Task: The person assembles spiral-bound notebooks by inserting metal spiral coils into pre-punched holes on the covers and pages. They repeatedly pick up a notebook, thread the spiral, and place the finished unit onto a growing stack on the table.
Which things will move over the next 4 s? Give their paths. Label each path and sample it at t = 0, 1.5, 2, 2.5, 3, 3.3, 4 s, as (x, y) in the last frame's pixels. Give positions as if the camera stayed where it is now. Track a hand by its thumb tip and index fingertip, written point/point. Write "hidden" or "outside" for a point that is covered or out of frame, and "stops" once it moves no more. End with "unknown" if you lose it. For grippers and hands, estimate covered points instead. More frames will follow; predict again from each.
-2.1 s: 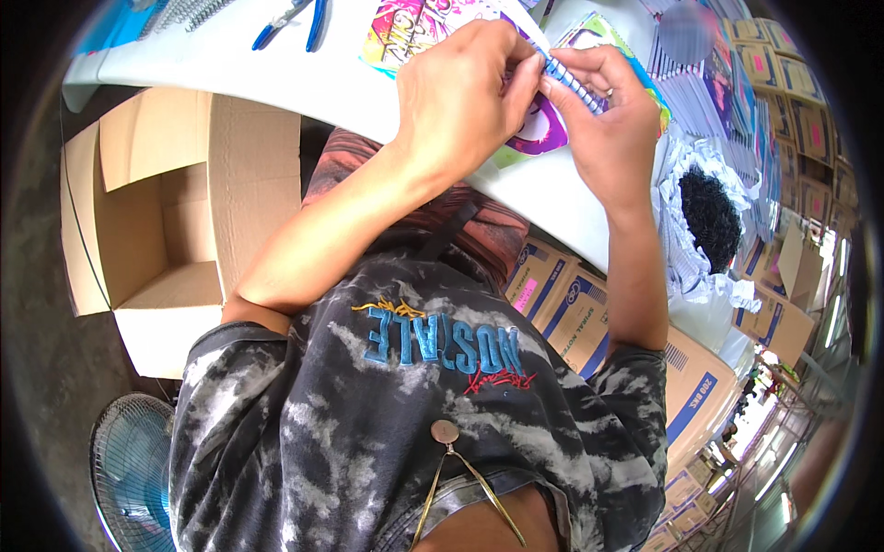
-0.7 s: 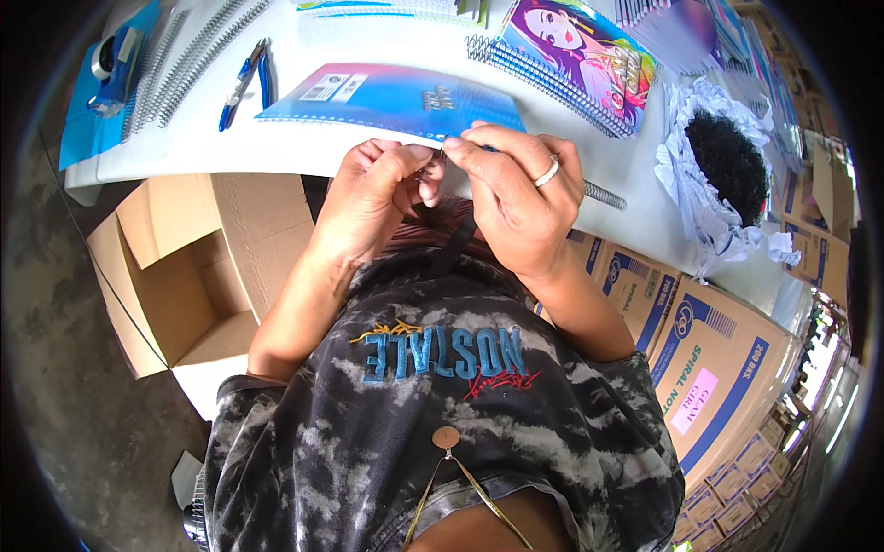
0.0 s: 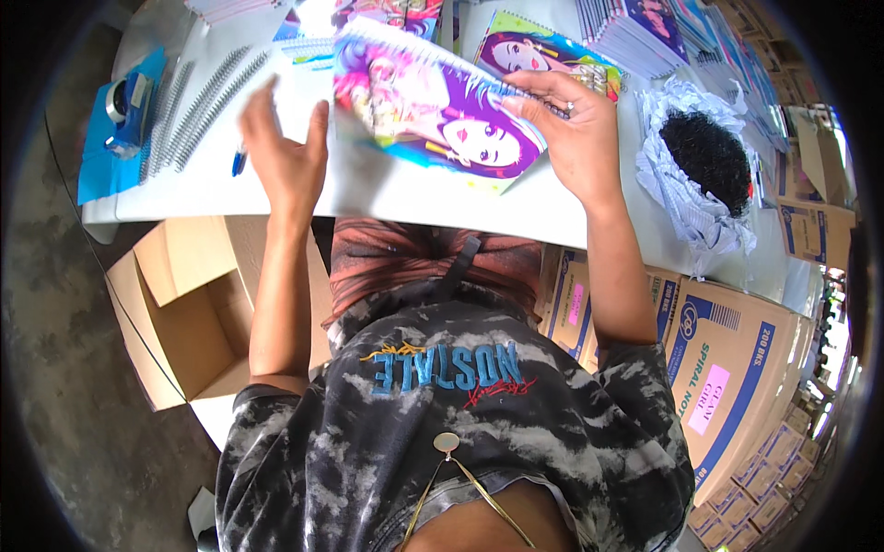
colorful Glam Girl notebook: (439, 105) (422, 140) (422, 148) (424, 150) (415, 155) stops
metal spiral coil: hidden (300, 85) (351, 90) (357, 99) (354, 99) (331, 112) (352, 107)
left hand: (336, 112)/(293, 82) (361, 91)/(368, 73) (363, 101)/(367, 85) (367, 110)/(369, 85) (357, 109)/(359, 90) (352, 124)/(342, 106) (359, 116)/(348, 94)
right hand: (507, 103)/(505, 83) (472, 130)/(467, 105) (468, 141)/(459, 118) (466, 142)/(458, 117) (456, 146)/(449, 121) (454, 150)/(446, 123) (450, 149)/(441, 124)

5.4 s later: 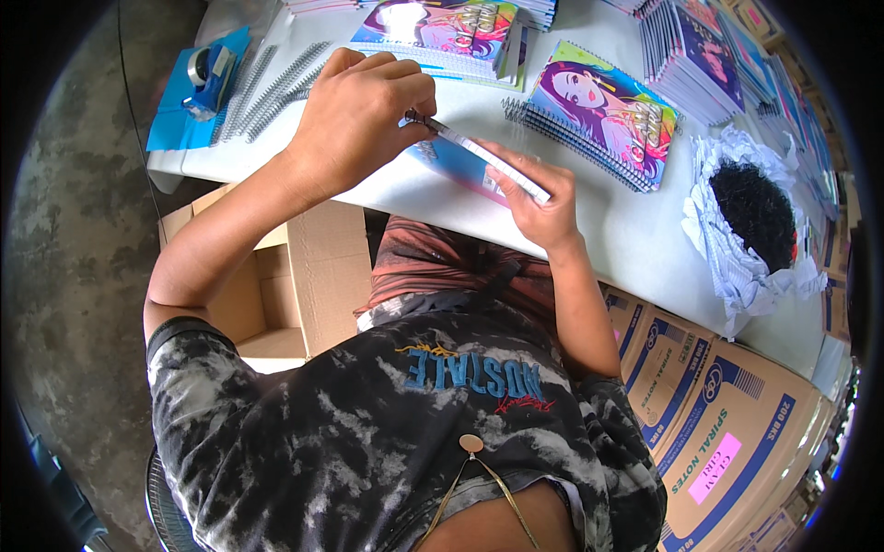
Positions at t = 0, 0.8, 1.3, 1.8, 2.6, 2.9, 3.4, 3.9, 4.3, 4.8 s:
colorful Glam Girl notebook: (463, 159) (452, 154) (429, 134) (430, 127) (413, 121) (527, 124) (520, 169) (634, 99) (611, 113) (608, 102)
metal spiral coil: (412, 117) (345, 86) (399, 107) (415, 103) (407, 98) (520, 151) (564, 130) (611, 92) (629, 78) (627, 67)
left hand: (423, 126)/(420, 103) (450, 195)/(424, 99) (458, 240)/(448, 138) (487, 234)/(472, 124) (496, 252)/(503, 144) (516, 197)/(509, 107) (491, 109)/(505, 92) (586, 55)/(568, 22) (557, 75)/(545, 70) (446, 72)/(459, 46)
right hand: (492, 169)/(485, 142) (495, 172)/(482, 143) (494, 175)/(480, 142) (481, 178)/(478, 142) (467, 176)/(471, 133) (481, 199)/(522, 93) (524, 125)/(541, 108) (731, 123)/(779, 124) (654, 152)/(660, 151) (630, 145)/(684, 152)

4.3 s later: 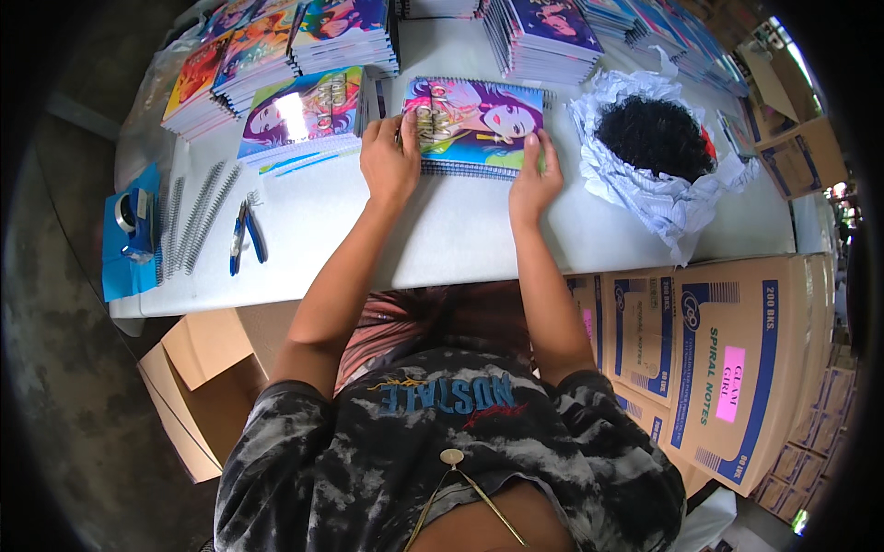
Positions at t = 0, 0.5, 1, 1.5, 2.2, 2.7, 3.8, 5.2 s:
colorful Glam Girl notebook: (303, 113) (293, 121) (373, 187) (380, 186) (383, 187) (365, 227) (350, 230) (366, 238)
metal spiral coil: (211, 218) (211, 218) (209, 214) (246, 195) (254, 174) (250, 201) (273, 209) (235, 204)
left hand: (411, 115)/(402, 115) (318, 156)/(320, 129) (223, 192)/(215, 185) (252, 173)/(261, 178) (290, 175)/(288, 156) (319, 223)/(238, 179) (343, 273)/(242, 201) (366, 261)/(319, 192)
right hand: (528, 138)/(536, 133) (494, 147)/(547, 125) (420, 195)/(421, 185) (429, 190)/(424, 166) (428, 189)/(420, 167) (413, 227)/(391, 208) (395, 241)/(376, 222) (393, 239)/(376, 215)

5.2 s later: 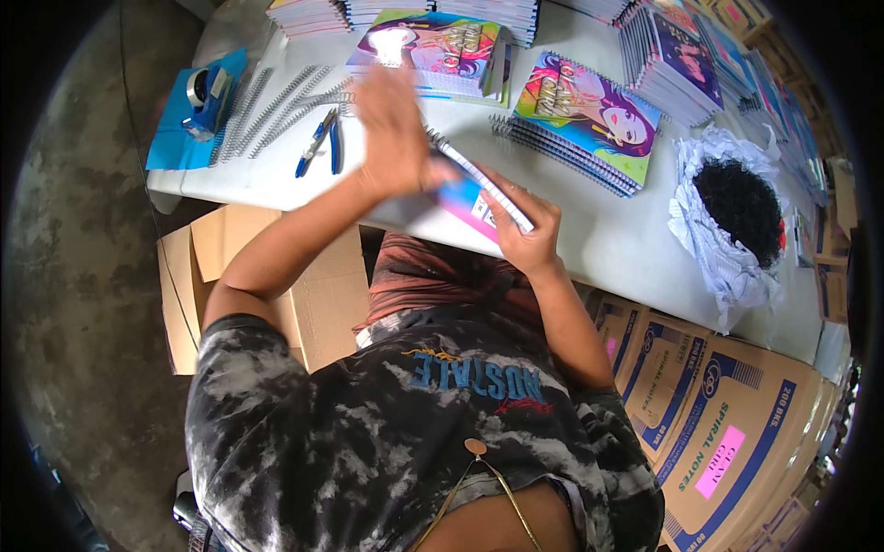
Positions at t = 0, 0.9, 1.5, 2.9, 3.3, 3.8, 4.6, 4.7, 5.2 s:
colorful Glam Girl notebook: (463, 186) (428, 148) (456, 121) (589, 116) stops
metal spiral coil: (345, 99) (405, 110) (477, 121) (573, 148) stops
colorful Glam Girl notebook: (431, 47) (431, 47) (431, 47) (431, 48) (447, 123) (468, 166) (471, 139) (473, 140) (469, 147)
metal spiral coil: hidden hidden hidden (306, 112) (306, 112) (306, 112) (348, 103) (348, 90) (318, 126)
left hand: (460, 208)/(442, 121) (477, 253)/(464, 144) (509, 263)/(484, 154) (507, 75)/(502, 46) (409, 153)/(426, 131) (362, 135)/(363, 116) (374, 111)/(373, 95) (362, 100)/(367, 106) (364, 74)/(371, 94)
right hand: (492, 198)/(487, 167) (482, 192)/(479, 155) (481, 185)/(496, 131) (629, 166)/(672, 169) (475, 170)/(486, 113) (509, 191)/(508, 168) (511, 161)/(514, 131) (512, 160)/(514, 134) (513, 164)/(507, 139)

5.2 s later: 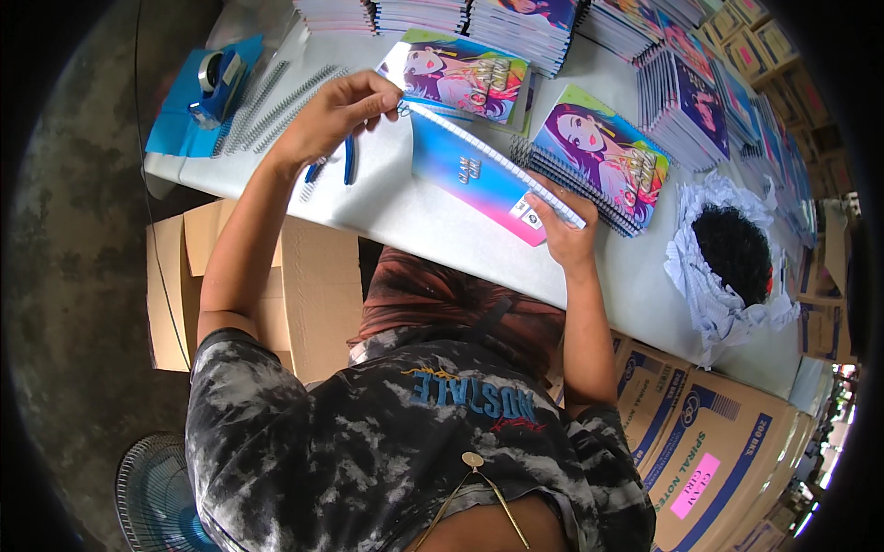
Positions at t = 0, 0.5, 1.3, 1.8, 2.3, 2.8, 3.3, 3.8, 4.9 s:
colorful Glam Girl notebook: (486, 174) (487, 174) (467, 197) (474, 213) (471, 215) (463, 221) (458, 170) (523, 209) (614, 145)
metal spiral coil: (338, 135) (350, 132) (365, 109) (377, 130) (380, 124) (429, 198) (442, 154) (506, 153) (628, 112)
left hand: (394, 88)/(396, 109) (401, 92)/(400, 118) (424, 200)/(383, 109) (437, 262)/(430, 178) (452, 247)/(434, 153) (447, 226)/(443, 149) (475, 298)/(506, 217) (482, 180)/(486, 133) (560, 114)/(546, 104)
right hand: (530, 198)/(528, 173) (526, 198)/(526, 174) (509, 225)/(505, 197) (497, 238)/(496, 210) (494, 232)/(493, 202) (475, 229)/(481, 193) (470, 229)/(483, 182) (513, 237)/(539, 148) (659, 206)/(658, 193)

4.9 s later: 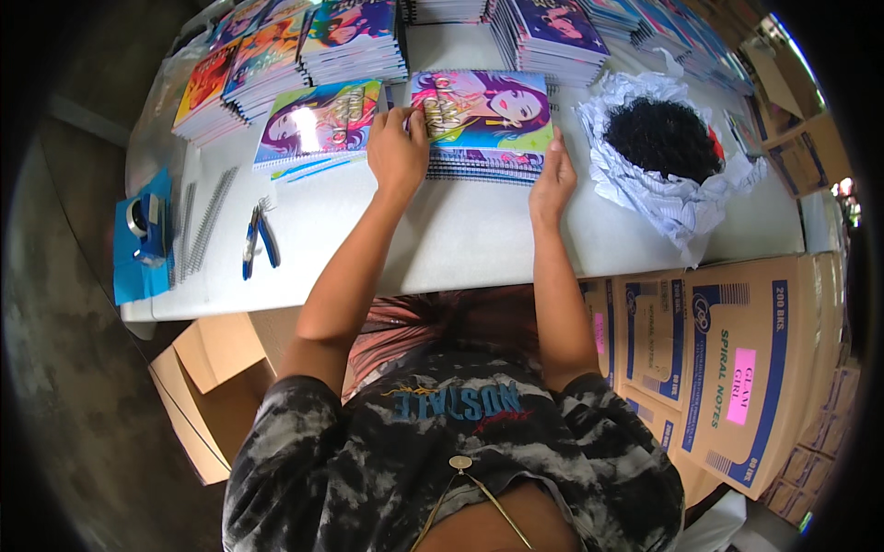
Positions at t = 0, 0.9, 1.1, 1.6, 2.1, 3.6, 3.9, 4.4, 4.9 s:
colorful Glam Girl notebook: (318, 121) (375, 201) (416, 192) (422, 183) (420, 191) (380, 249) (381, 243) (358, 227) (338, 214)
metal spiral coil: (214, 218) (214, 218) (199, 229) (232, 226) (241, 214) (260, 228) (284, 223) (319, 218) (319, 207)
left hand: (420, 111)/(405, 109) (234, 212)/(235, 211) (234, 183)/(224, 185) (321, 189)/(313, 177) (307, 170)/(304, 163) (360, 262)/(272, 214) (394, 290)/(354, 217) (422, 326)/(403, 251) (434, 307)/(397, 227)
right hand: (557, 140)/(556, 128) (411, 217)/(406, 209) (455, 199)/(453, 183) (452, 191)/(445, 167) (454, 193)/(444, 173) (422, 249)/(397, 234) (415, 249)/(390, 231) (402, 257)/(383, 224) (391, 252)/(376, 214)

